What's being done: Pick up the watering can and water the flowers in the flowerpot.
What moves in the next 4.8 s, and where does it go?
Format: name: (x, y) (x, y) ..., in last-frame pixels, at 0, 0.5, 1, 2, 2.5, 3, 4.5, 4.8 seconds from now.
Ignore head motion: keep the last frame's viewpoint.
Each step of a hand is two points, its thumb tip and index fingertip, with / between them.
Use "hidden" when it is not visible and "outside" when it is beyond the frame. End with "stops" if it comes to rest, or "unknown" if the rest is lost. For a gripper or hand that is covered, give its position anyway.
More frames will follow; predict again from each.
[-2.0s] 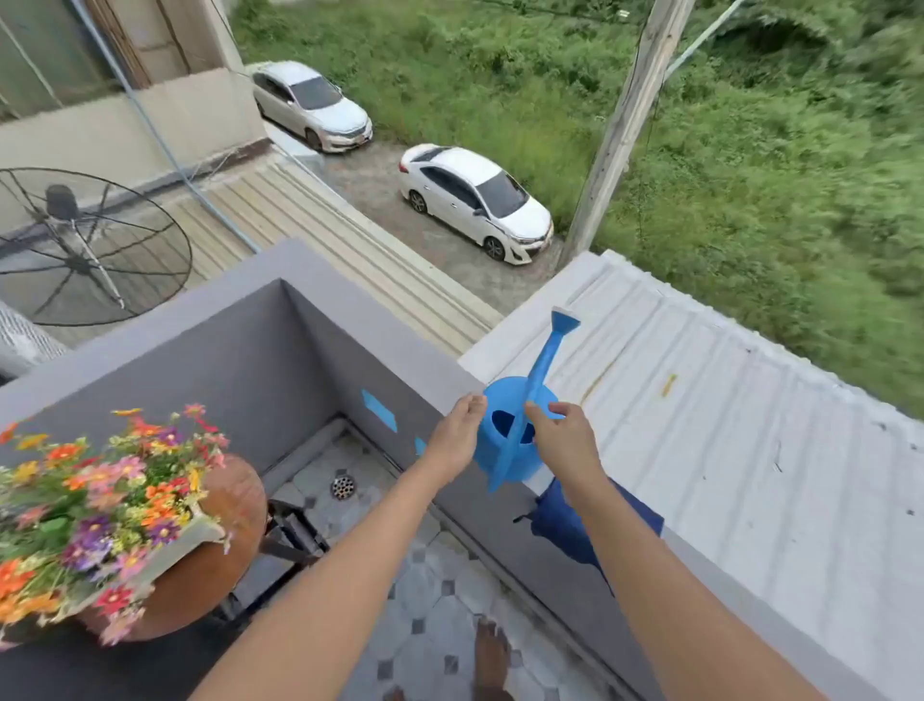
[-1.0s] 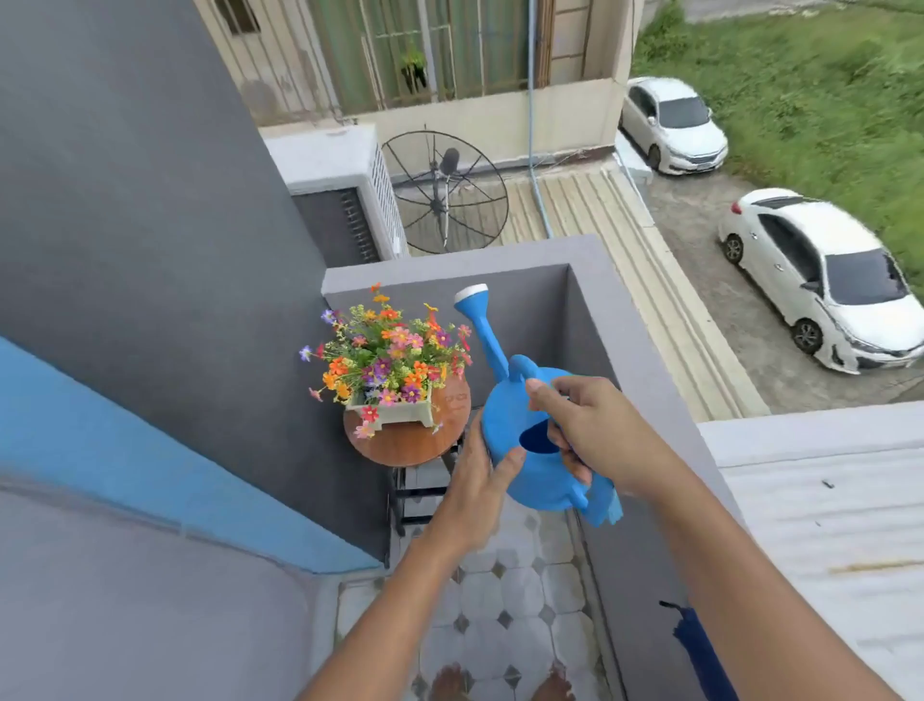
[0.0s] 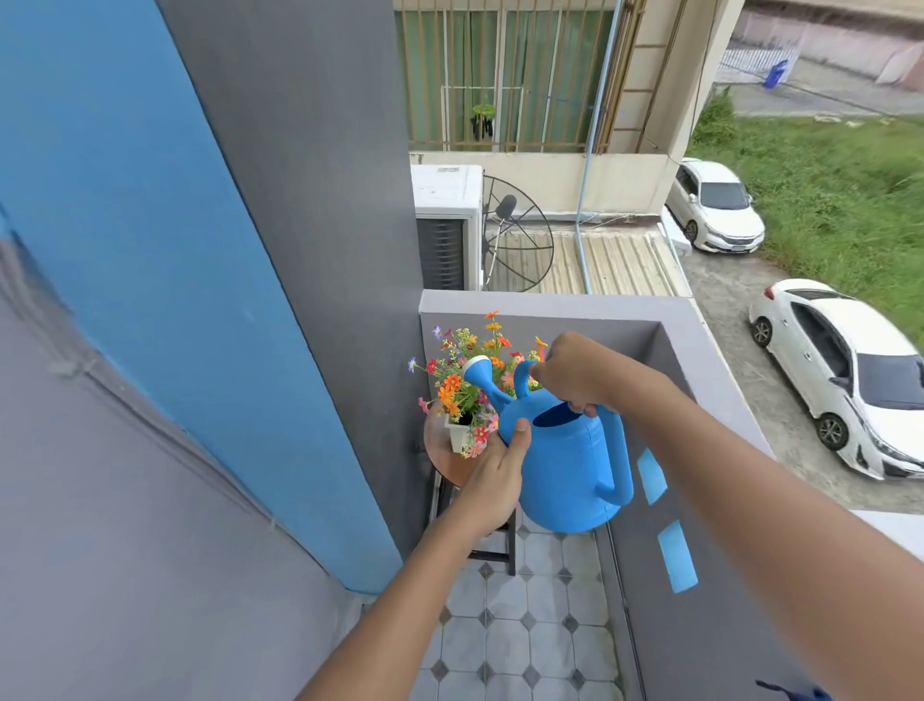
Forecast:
blue watering can: (560, 455) (569, 446) (635, 463) (624, 487) (642, 496) (564, 477) (667, 476) (782, 515)
left hand: (528, 415)/(526, 418) (543, 397)/(539, 413) (616, 405)/(606, 424) (603, 437)/(587, 448) (619, 449)/(605, 460) (537, 435)/(532, 445) (674, 437)/(658, 438) (781, 469)/(770, 485)
right hand: (550, 371)/(560, 395) (557, 355)/(568, 377) (635, 367)/(647, 397) (611, 390)/(620, 418) (626, 400)/(637, 428) (548, 384)/(563, 405) (723, 432)/(704, 451) (842, 474)/(812, 479)

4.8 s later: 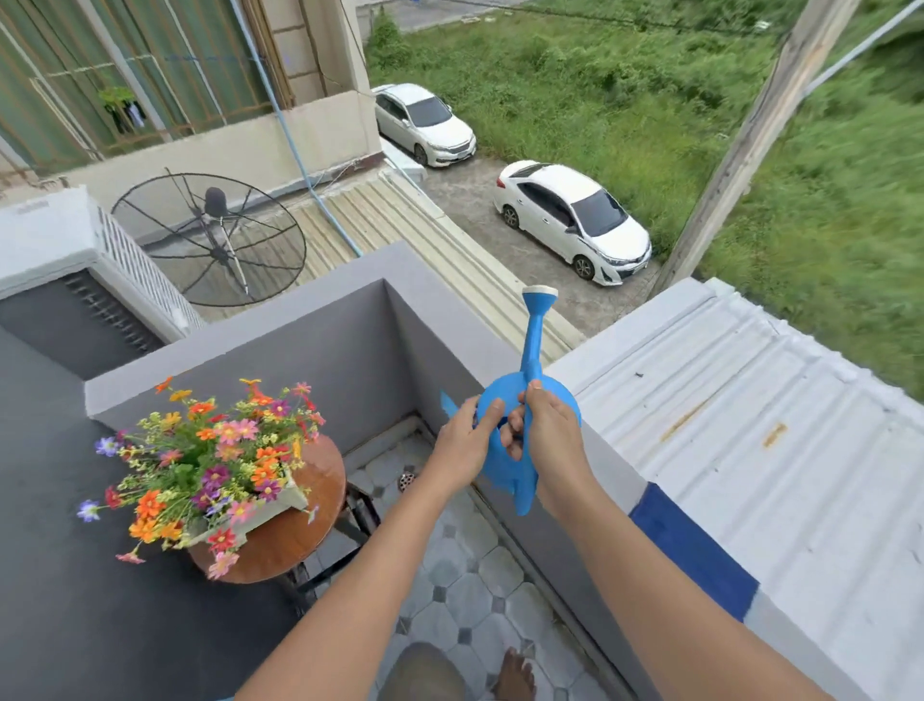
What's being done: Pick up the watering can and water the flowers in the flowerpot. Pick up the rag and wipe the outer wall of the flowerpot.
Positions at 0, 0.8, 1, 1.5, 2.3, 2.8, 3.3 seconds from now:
blue watering can: (527, 426) (565, 406) stops
dark blue rag: (693, 552) (693, 552) (693, 552) (685, 561) (498, 521) (366, 495) (333, 470)
white flowerpot with colorful flowers: (219, 477) (219, 477) (219, 477) (219, 477) (219, 477) (247, 471) (253, 465)
left hand: (498, 400)/(502, 414) (550, 370)/(548, 371) (578, 333)/(575, 327) (673, 545)/(645, 516) (444, 474)/(443, 487) (262, 505)/(275, 496) (272, 505)/(278, 493)
right hand: (532, 385)/(515, 403) (584, 368)/(562, 386) (630, 406)/(619, 403) (705, 597)/(698, 550) (504, 502)/(509, 515) (358, 469)/(356, 474) (321, 455)/(316, 452)

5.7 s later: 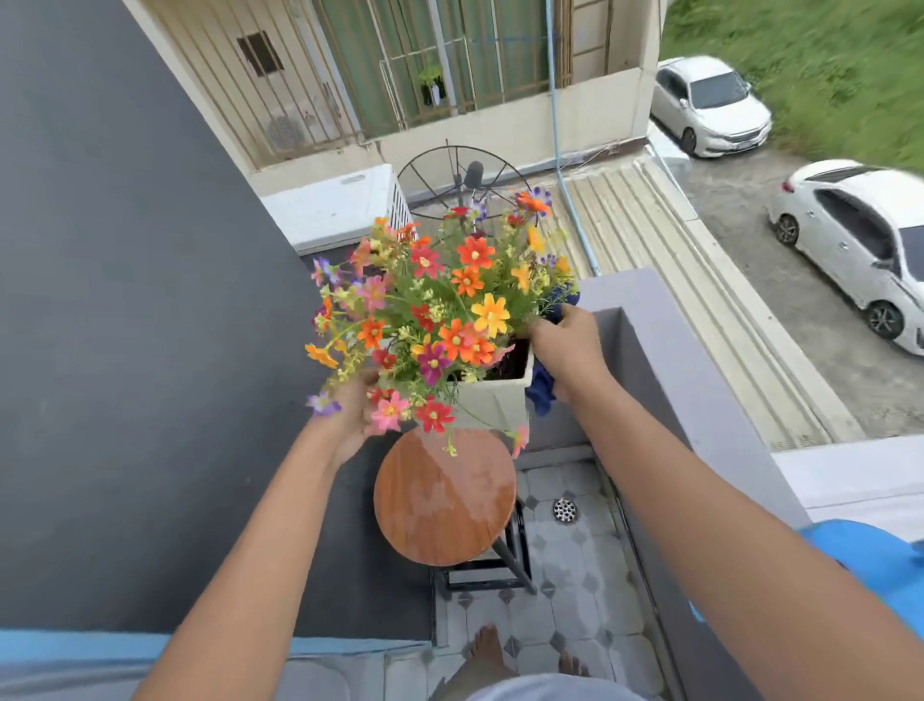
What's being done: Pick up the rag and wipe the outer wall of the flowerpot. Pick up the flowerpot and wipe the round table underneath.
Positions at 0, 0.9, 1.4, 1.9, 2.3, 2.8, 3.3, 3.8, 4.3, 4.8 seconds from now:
dark blue rag: (550, 347) (544, 348) (512, 383) (563, 332) (565, 401) (538, 413) (512, 426) (415, 496) (467, 421) (420, 441)
white flowerpot with colorful flowers: (445, 325) (433, 318) (426, 294) (441, 299) (458, 313) (463, 334) (373, 346) (355, 358) stops
left hand: (364, 361)/(388, 373) (460, 387)/(460, 398) (446, 370)/(448, 380) (413, 378)/(413, 386) (406, 375)/(411, 396) (407, 402)/(412, 419) (345, 413)/(349, 432) (353, 401)/(360, 411) (342, 380)/(349, 387) (344, 380)/(349, 386)
right hand: (525, 324)/(536, 332) (538, 342)/(533, 352) (502, 392)/(497, 386) (552, 298)/(556, 321) (544, 336)/(552, 360) (559, 333)/(555, 326) (500, 395)/(498, 410) (426, 522)/(420, 512) (477, 441)/(472, 427) (431, 459)/(426, 451)

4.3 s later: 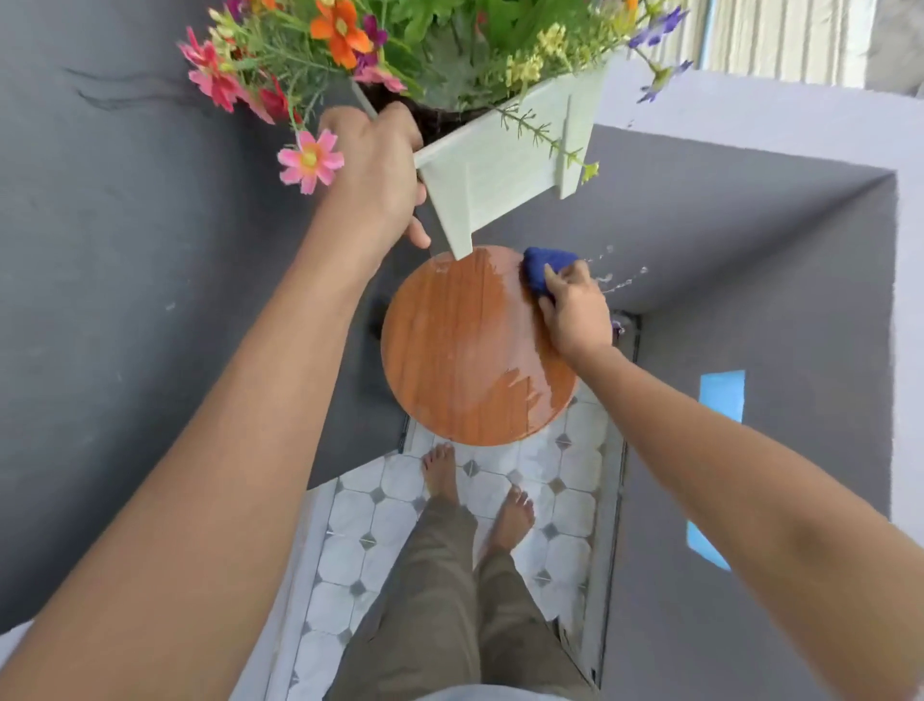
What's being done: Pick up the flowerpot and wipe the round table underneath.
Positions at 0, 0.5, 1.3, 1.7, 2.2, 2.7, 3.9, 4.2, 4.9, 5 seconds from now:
dark blue rag: (547, 270) (471, 277) (528, 288) (439, 282) (428, 423) (495, 367) (605, 437) (598, 472) outside outside
white flowerpot with colorful flowers: (455, 87) (459, 103) (463, 115) (459, 132) (450, 158) (452, 180) (488, 313) (492, 311) (459, 302) (459, 302)
left hand: (400, 141)/(411, 161) (404, 141)/(412, 159) (401, 150)/(415, 170) (400, 178)/(410, 196) (398, 205)/(405, 215) (415, 255)/(425, 268) (406, 360)/(402, 365) (414, 366)/(404, 374) outside outside
right hand: (552, 305)/(549, 282) (480, 310)/(474, 293) (471, 262)/(471, 258) (456, 300)/(447, 282) (445, 457)/(426, 437) (499, 402)/(491, 374) (610, 421)/(613, 442) (614, 444)/(603, 461) outside outside

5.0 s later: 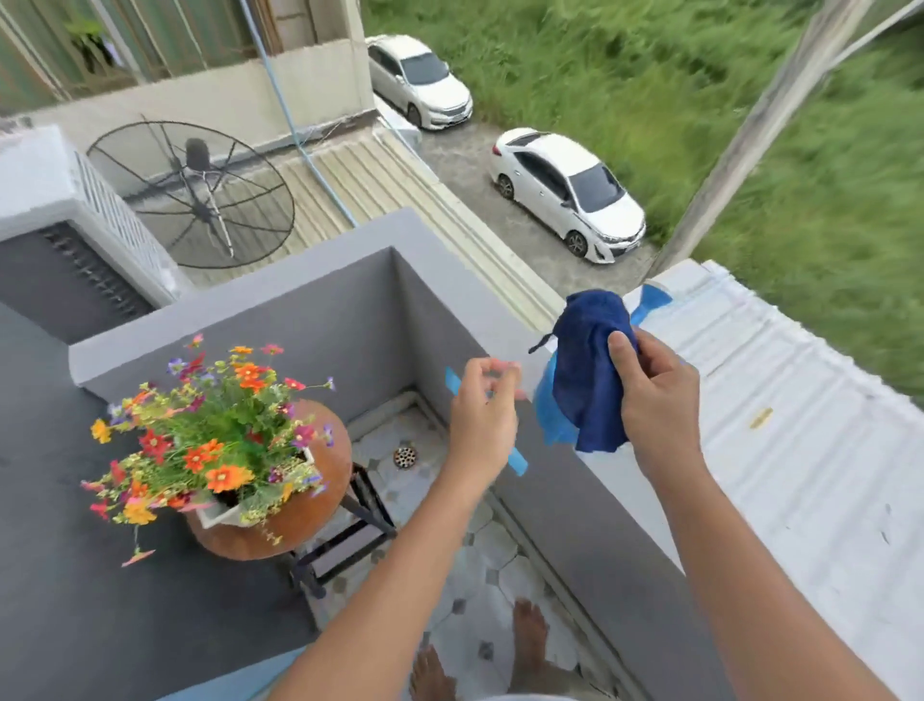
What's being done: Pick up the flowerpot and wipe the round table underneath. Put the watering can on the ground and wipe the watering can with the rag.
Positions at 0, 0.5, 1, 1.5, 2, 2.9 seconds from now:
blue watering can: (566, 396) (566, 396) (568, 384) (425, 436) (421, 478) (428, 480)
dark blue rag: (592, 367) (751, 356) (674, 345) (477, 411) (466, 489) (439, 493)
left hand: (516, 366)/(515, 374) (652, 339)/(648, 349) (557, 333)/(588, 343) (436, 406)/(437, 432) (425, 471)/(433, 486) (424, 480)/(430, 483)
right hand: (617, 336)/(601, 338) (777, 325)/(759, 327) (696, 305)/(679, 326) (479, 384)/(467, 389) (459, 478)/(460, 480) (443, 489)/(434, 485)

